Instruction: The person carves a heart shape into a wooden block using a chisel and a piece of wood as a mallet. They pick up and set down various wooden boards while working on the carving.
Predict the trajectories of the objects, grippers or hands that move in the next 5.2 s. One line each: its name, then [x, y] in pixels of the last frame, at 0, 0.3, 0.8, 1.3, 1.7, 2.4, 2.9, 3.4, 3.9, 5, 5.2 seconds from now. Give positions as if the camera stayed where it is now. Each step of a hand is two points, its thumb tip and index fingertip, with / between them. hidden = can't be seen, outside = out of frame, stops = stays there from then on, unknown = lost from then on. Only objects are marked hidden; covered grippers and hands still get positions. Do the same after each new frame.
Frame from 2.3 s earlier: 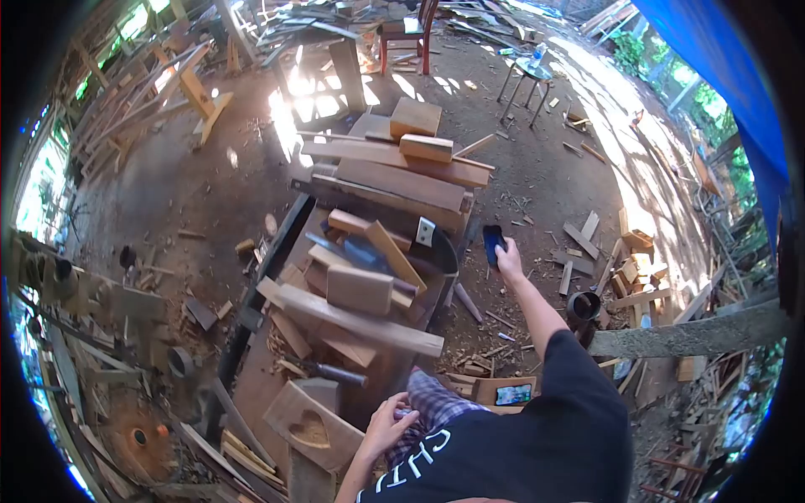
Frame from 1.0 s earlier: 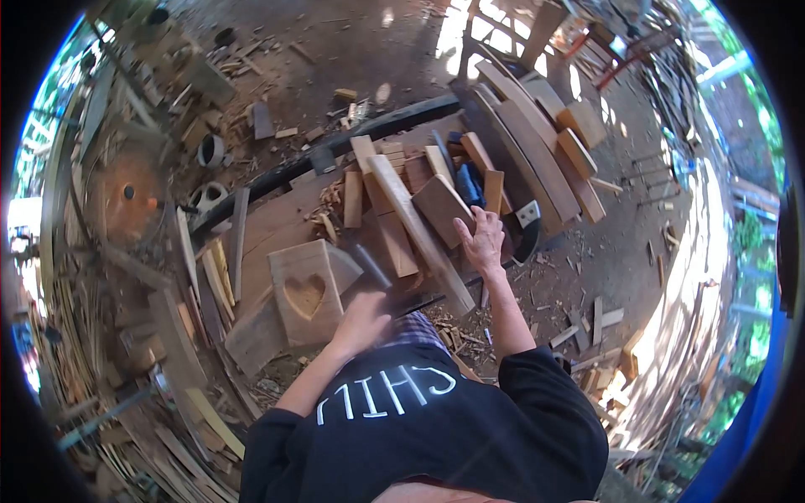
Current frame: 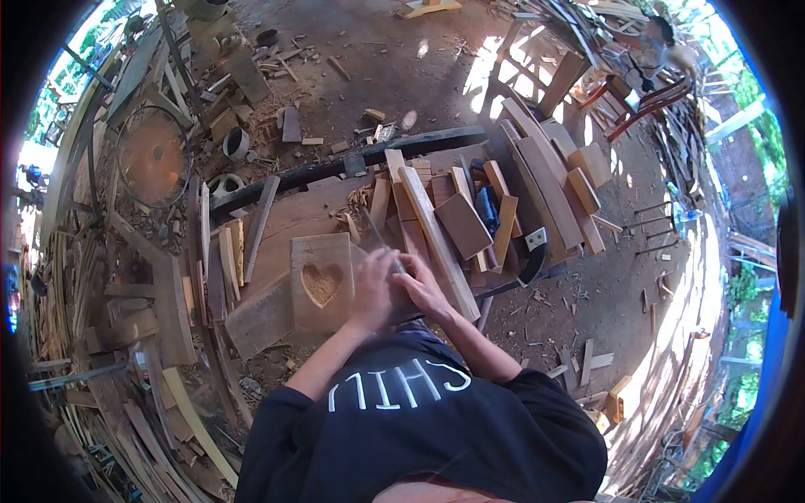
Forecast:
chisel with wooden handle: [389, 255] [354, 282] [233, 296] [273, 267] [280, 248] [294, 221] [305, 204] [301, 220] [317, 229] [364, 256] [350, 239]
long wooden stick mallet: [439, 244] [438, 243] [443, 234] [423, 254] [328, 238] [323, 215] [400, 266] [414, 303] [435, 251] [448, 218] [431, 211]
wooden block with carved heart: [321, 282] [321, 282] [313, 285] [297, 287] [297, 287] [297, 287] [297, 287] [308, 286] [314, 290] stops
left hand: [390, 276]/[393, 253] [381, 292]/[381, 283] [224, 275]/[226, 284] [277, 255]/[270, 265] [282, 238]/[276, 248] [297, 215]/[293, 218] [309, 202]/[306, 212] [306, 216]/[302, 230] [319, 230]/[316, 226] [364, 253]/[356, 250] [354, 236]/[345, 235]
right hand: [396, 277]/[394, 261] [434, 270]/[442, 257] [435, 276]/[445, 254] [380, 305]/[387, 284] [320, 305]/[323, 267] [347, 269]/[324, 220] [416, 304]/[408, 269] [429, 346]/[420, 307] [406, 314]/[418, 264] [441, 279]/[441, 253] [425, 257]/[429, 237]

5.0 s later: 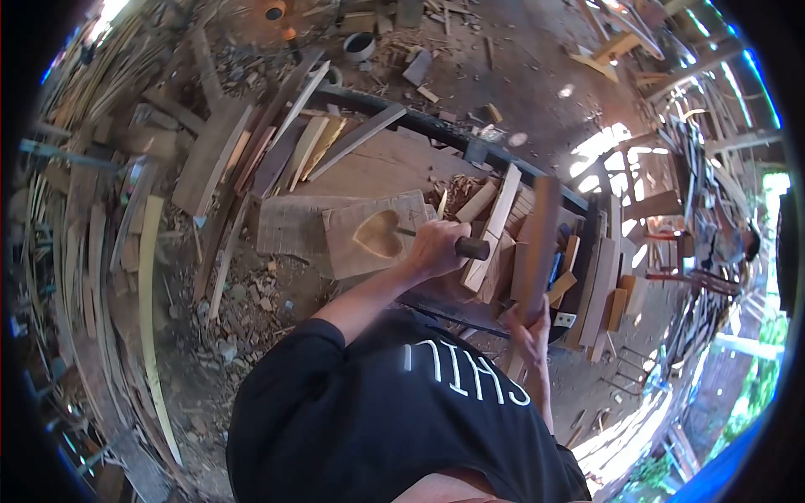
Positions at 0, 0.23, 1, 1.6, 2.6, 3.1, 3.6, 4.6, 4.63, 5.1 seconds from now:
chisel with wooden handle: [453, 244] [451, 221] [445, 223] [444, 230] [423, 214] [419, 220] [406, 210] [368, 175] [371, 175] [397, 194]
long wooden stick mallet: [535, 264] [528, 251] [507, 250] [540, 250] [485, 238] [513, 237] [495, 228] [489, 217] [494, 212] [549, 189]
left hand: [465, 247]/[462, 241] [466, 226]/[461, 220] [457, 227]/[453, 219] [464, 240]/[456, 226] [444, 221]/[430, 208] [444, 222]/[429, 214] [428, 207]/[415, 202] [397, 183]/[382, 183] [399, 185]/[385, 184] [418, 211]/[407, 204]
right hand: [511, 313]/[523, 292] [513, 288]/[526, 275] [497, 296]/[505, 278] [511, 298]/[530, 277] [479, 291]/[496, 255] [488, 293]/[517, 255] [484, 285]/[507, 249] [468, 278]/[492, 249] [471, 274]/[494, 242] [483, 269]/[511, 232]

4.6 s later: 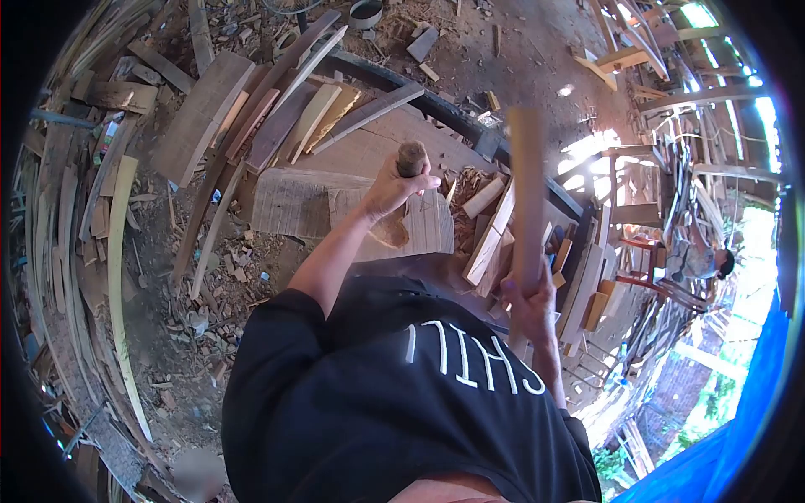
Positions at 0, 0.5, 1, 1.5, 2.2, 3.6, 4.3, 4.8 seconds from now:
chisel with wooden handle: [407, 166] [432, 190] [444, 195] [449, 210] [444, 227] [434, 223] [471, 268] [465, 261]
long wooden stick mallet: [527, 224] [587, 216] [499, 239] [575, 261] [534, 269] [487, 239] [523, 272] [506, 283]
left hand: [438, 182]/[422, 178] [451, 211]/[442, 203] [463, 216]/[455, 208] [464, 228]/[462, 220] [471, 236]/[461, 232] [452, 214]/[441, 216] [478, 275]/[486, 266] [476, 269]/[476, 262]
right hand: [500, 281]/[522, 251] [516, 281]/[542, 247] [496, 294]/[517, 253] [511, 300]/[541, 271] [506, 313]/[532, 286] [499, 292]/[509, 248] [517, 312]/[525, 281] [505, 327]/[508, 296]

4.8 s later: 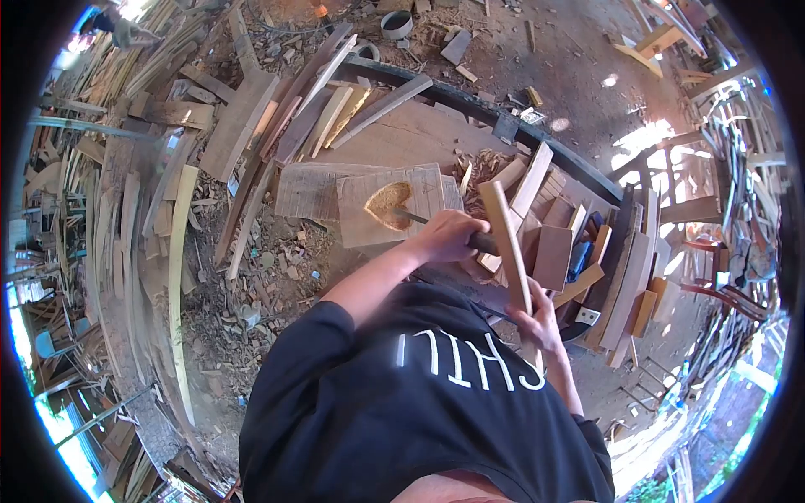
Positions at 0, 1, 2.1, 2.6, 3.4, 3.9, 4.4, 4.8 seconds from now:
chisel with wooden handle: [462, 235] [446, 249] [446, 256] [441, 260] [434, 257] [422, 260] [407, 248] [424, 238]
long wooden stick mallet: [512, 262] [515, 295] [509, 355] [473, 331] [460, 336] [446, 301] [432, 293] [461, 313]
left hand: [476, 245]/[474, 237] [454, 264]/[457, 253] [453, 277]/[459, 264] [449, 282]/[454, 266] [443, 277]/[446, 263] [431, 279]/[433, 267] [417, 269]/[417, 253] [444, 251]/[441, 237]
right hand: [509, 313]/[518, 279] [486, 343]/[507, 312] [446, 369]/[476, 344] [441, 370]/[466, 345] [427, 368]/[453, 343] [425, 314]/[448, 302] [409, 322]/[434, 311] [420, 347]/[447, 322]

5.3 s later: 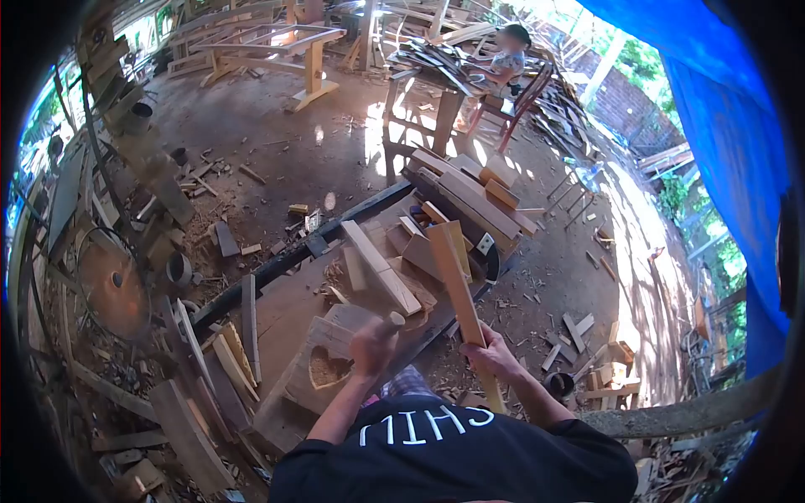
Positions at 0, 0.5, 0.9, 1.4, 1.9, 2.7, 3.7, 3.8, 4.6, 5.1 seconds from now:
chisel with wooden handle: [385, 332] [373, 341] [371, 337] [369, 339] [364, 355] [313, 372] [322, 322] [326, 321] [367, 332] [376, 342]
long wooden stick mallet: [464, 308] [431, 345] [429, 305] [426, 317] [412, 325] [402, 319] [370, 300] [393, 267] [388, 307] [382, 327]
left hand: [396, 329]/[386, 330] [390, 331]/[382, 328] [388, 329]/[376, 331] [384, 332]/[373, 333] [378, 342]/[368, 348] [317, 349]/[318, 364] [332, 305]/[328, 317] [334, 303]/[330, 315] [375, 330]/[368, 324] [385, 333]/[379, 332]
right hand: [461, 351]/[459, 324] [448, 378]/[441, 346] [446, 348]/[439, 310] [445, 337]/[438, 324] [416, 337]/[413, 327] [410, 327]/[406, 326] [407, 328]/[401, 300] [414, 312]/[413, 291] [407, 331]/[404, 312] [409, 349]/[406, 330]

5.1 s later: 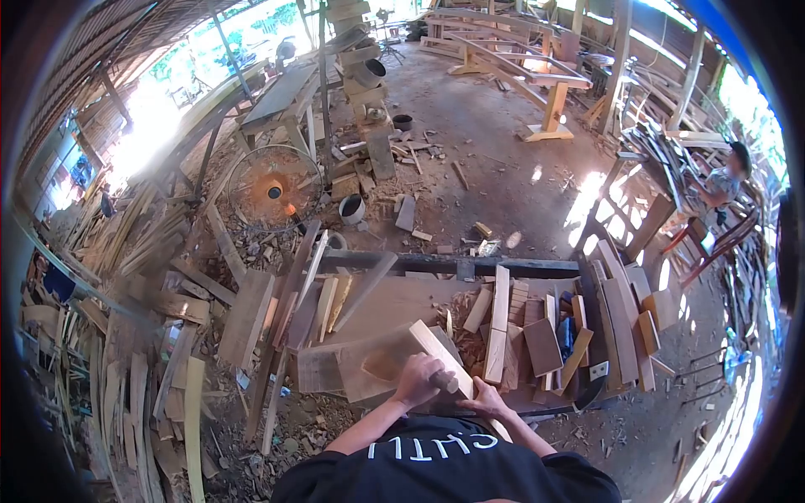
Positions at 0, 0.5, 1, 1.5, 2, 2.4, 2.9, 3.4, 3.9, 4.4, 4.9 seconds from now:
chisel with wooden handle: [433, 377] [411, 380] [400, 374] [404, 360] [418, 343] [416, 332] [417, 333] [424, 344] [422, 342] [412, 338] [410, 338]
long wooden stick mallet: [455, 372] [451, 372] [449, 385] [452, 408] [472, 364] [508, 342] [469, 340] [537, 322] [475, 350] [513, 320] [517, 316]
left hand: [446, 377]/[441, 373] [431, 373]/[416, 372] [421, 375]/[408, 372] [420, 361]/[408, 355] [429, 346]/[422, 338] [427, 330]/[419, 323] [429, 328]/[421, 323] [437, 346]/[431, 332] [435, 342]/[430, 332] [423, 336]/[417, 330] [419, 336]/[417, 331]
right hand: [456, 405]/[471, 390] [455, 406]/[471, 389] [443, 425]/[460, 409] [439, 443]/[458, 429] [456, 415]/[469, 398] [488, 387]/[500, 373] [469, 385]/[478, 368] [507, 364]/[521, 347] [484, 394]/[492, 372] [495, 365]/[508, 343] [491, 366]/[503, 344]

